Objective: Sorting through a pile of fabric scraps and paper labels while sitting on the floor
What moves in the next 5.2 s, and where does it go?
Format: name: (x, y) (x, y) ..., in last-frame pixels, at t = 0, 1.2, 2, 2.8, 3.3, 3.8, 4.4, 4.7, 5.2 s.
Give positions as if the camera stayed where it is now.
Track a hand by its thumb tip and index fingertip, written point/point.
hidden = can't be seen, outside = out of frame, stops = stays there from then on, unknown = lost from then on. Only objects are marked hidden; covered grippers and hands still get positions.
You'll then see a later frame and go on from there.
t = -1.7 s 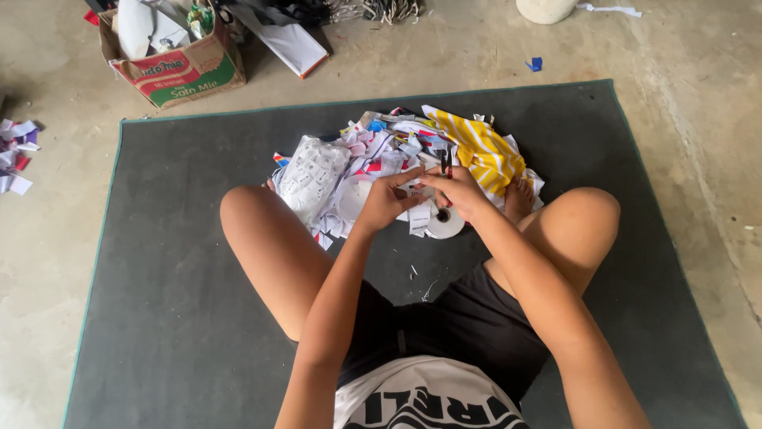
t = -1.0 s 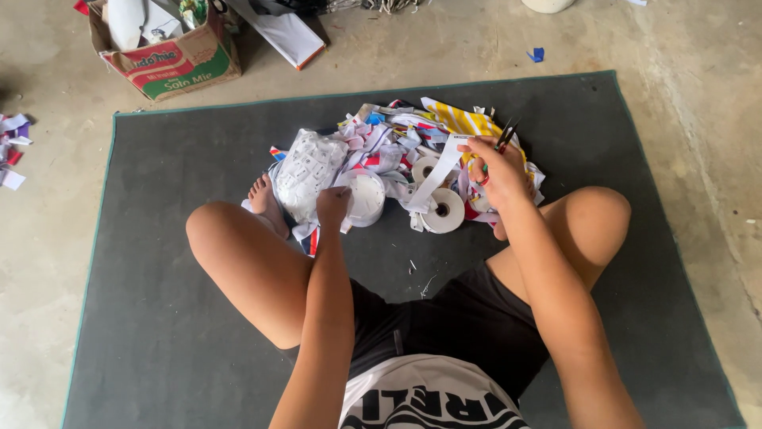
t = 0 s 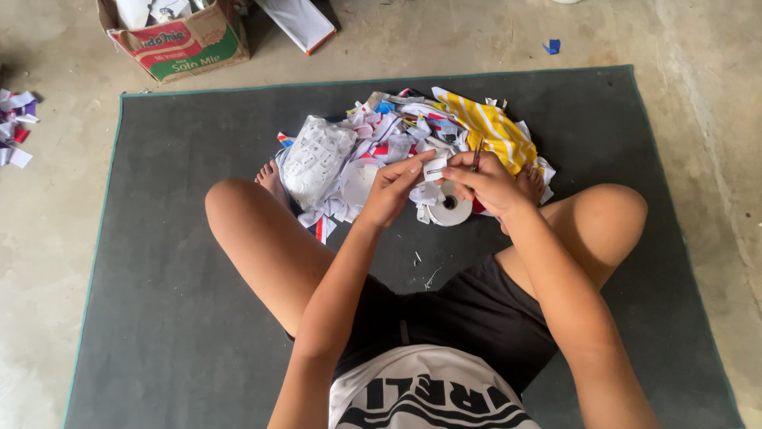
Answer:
small black thread snips: (476, 158) (438, 184) (435, 186) (435, 185) (434, 185) (434, 185) (455, 170) stops
white printed label strip: (433, 170) (428, 176) (429, 179) (430, 179) (429, 179) (429, 179) (428, 178) (418, 174) (422, 171)
left hand: (419, 167)/(432, 153) (429, 166)/(432, 154) (428, 171)/(435, 164) (428, 172)/(436, 164) (428, 171)/(436, 166) (426, 170)/(433, 162) (428, 167)/(433, 157) (417, 155)/(419, 139) (420, 159)/(419, 143)
right hand: (442, 170)/(442, 173) (447, 184)/(458, 184) (443, 184)/(452, 184) (441, 182)/(451, 183) (442, 183)/(449, 182) (442, 182)/(451, 183) (446, 166)/(463, 176) (430, 191)/(423, 177) (425, 180)/(424, 183)

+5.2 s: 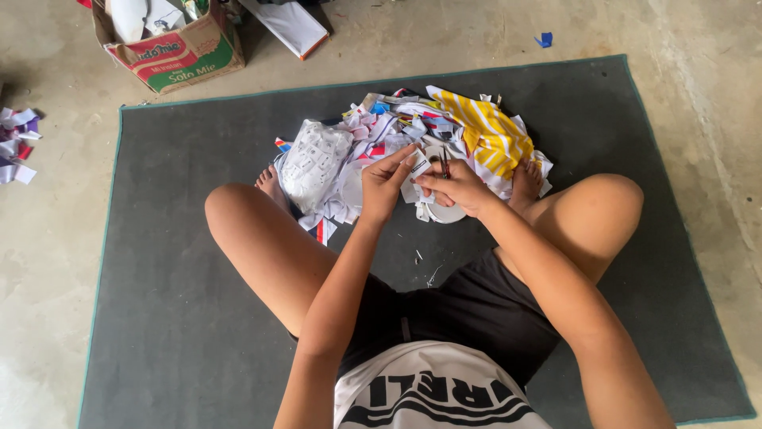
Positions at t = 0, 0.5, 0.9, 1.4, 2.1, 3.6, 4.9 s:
small black thread snips: (444, 164) (441, 170) (466, 153) (464, 153) (472, 150) (451, 154) (449, 169)
white printed label strip: (416, 169) (407, 167) (414, 163) (418, 163) (409, 167) (427, 175) (432, 185)
left hand: (413, 157)/(411, 141) (402, 152)/(399, 139) (418, 172)/(407, 133) (428, 182)/(416, 131) (407, 167)/(401, 139) (431, 175)/(428, 137) (435, 187)/(438, 149)
right hand: (419, 178)/(419, 181) (424, 186)/(422, 180) (442, 151)/(439, 156) (443, 161)/(431, 163) (453, 163)/(455, 157) (453, 155)/(469, 159) (455, 169)/(462, 168)

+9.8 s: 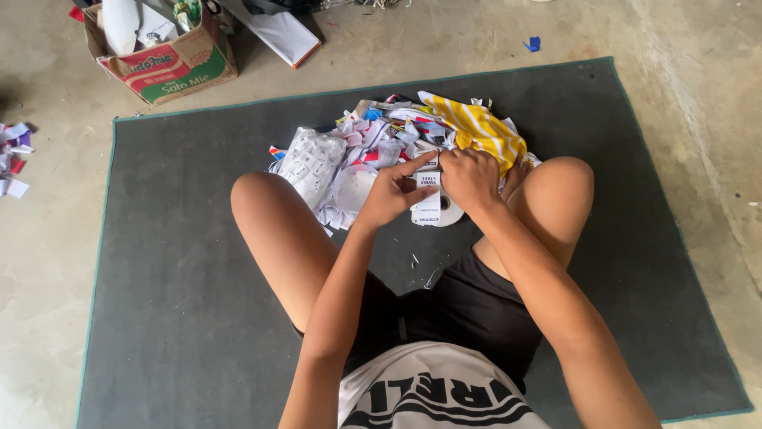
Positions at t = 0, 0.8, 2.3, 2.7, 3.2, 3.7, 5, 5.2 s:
small black thread snips: (437, 168) (451, 162) (469, 149) (449, 170) (442, 191) (445, 182) (448, 159) (447, 160)
white printed label strip: (426, 189) (418, 197) (440, 173) (430, 197) (412, 184) (421, 195) (398, 169) (400, 171)
left hand: (432, 192)/(433, 153) (426, 199)/(431, 163) (359, 180)/(351, 181) (412, 172)/(419, 160) (369, 157)/(375, 134) (415, 178)/(419, 160) (394, 171)/(385, 143) (395, 169)/(388, 149)
right hand: (451, 164)/(451, 170) (431, 152)/(418, 148) (440, 145)/(434, 152) (421, 177)/(416, 186) (425, 214)/(415, 213) (426, 202)/(414, 194) (452, 139)/(444, 167) (453, 143)/(447, 172)

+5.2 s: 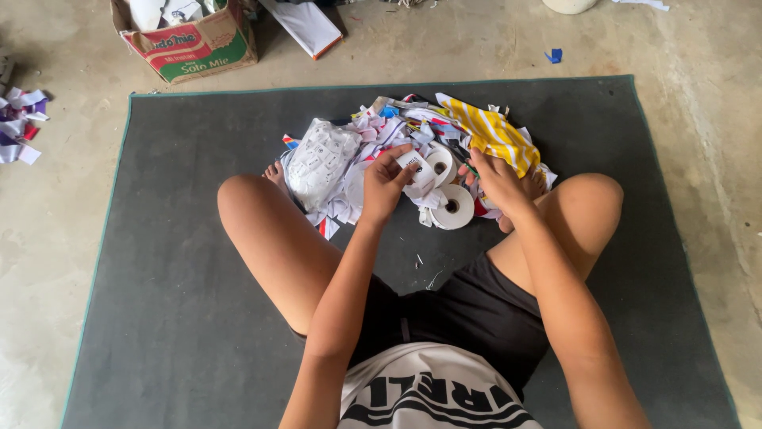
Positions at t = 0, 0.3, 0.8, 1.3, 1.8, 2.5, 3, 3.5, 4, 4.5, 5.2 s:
small black thread snips: (466, 163) (465, 165) (461, 168) (449, 169) (448, 172) (445, 181) (444, 173) (449, 169) (441, 168) (447, 169) (456, 169)
white printed label strip: (417, 170) (412, 172) (413, 195) (423, 184) (428, 188) (429, 190) (432, 195) (428, 187) (425, 181) (436, 179) (439, 183)
left hand: (413, 168)/(408, 147) (409, 160)/(407, 147) (421, 183)/(421, 162) (431, 182)/(428, 148) (432, 189)/(431, 160) (438, 186)/(441, 162) (435, 188)/(437, 162) (430, 183)/(428, 152) (424, 176)/(421, 149) (440, 172)/(436, 139) (439, 181)/(438, 150)
right hand: (474, 147)/(464, 175) (470, 149)/(464, 183) (468, 149)/(463, 183) (459, 162)/(465, 188) (451, 167)/(460, 188) (447, 172)/(457, 193) (448, 161)/(462, 192) (461, 154)/(472, 178) (450, 156)/(459, 178) (464, 151)/(472, 158) (464, 153)/(476, 182)

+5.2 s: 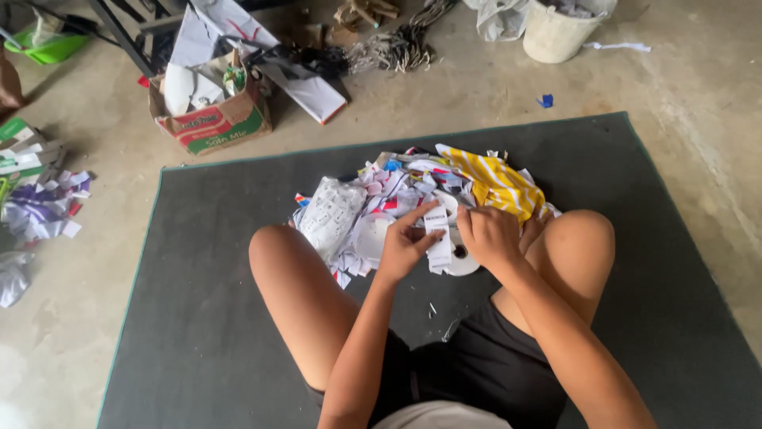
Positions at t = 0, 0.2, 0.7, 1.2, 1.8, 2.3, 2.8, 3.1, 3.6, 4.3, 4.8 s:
white printed label strip: (438, 237) (438, 243) (437, 249) stops

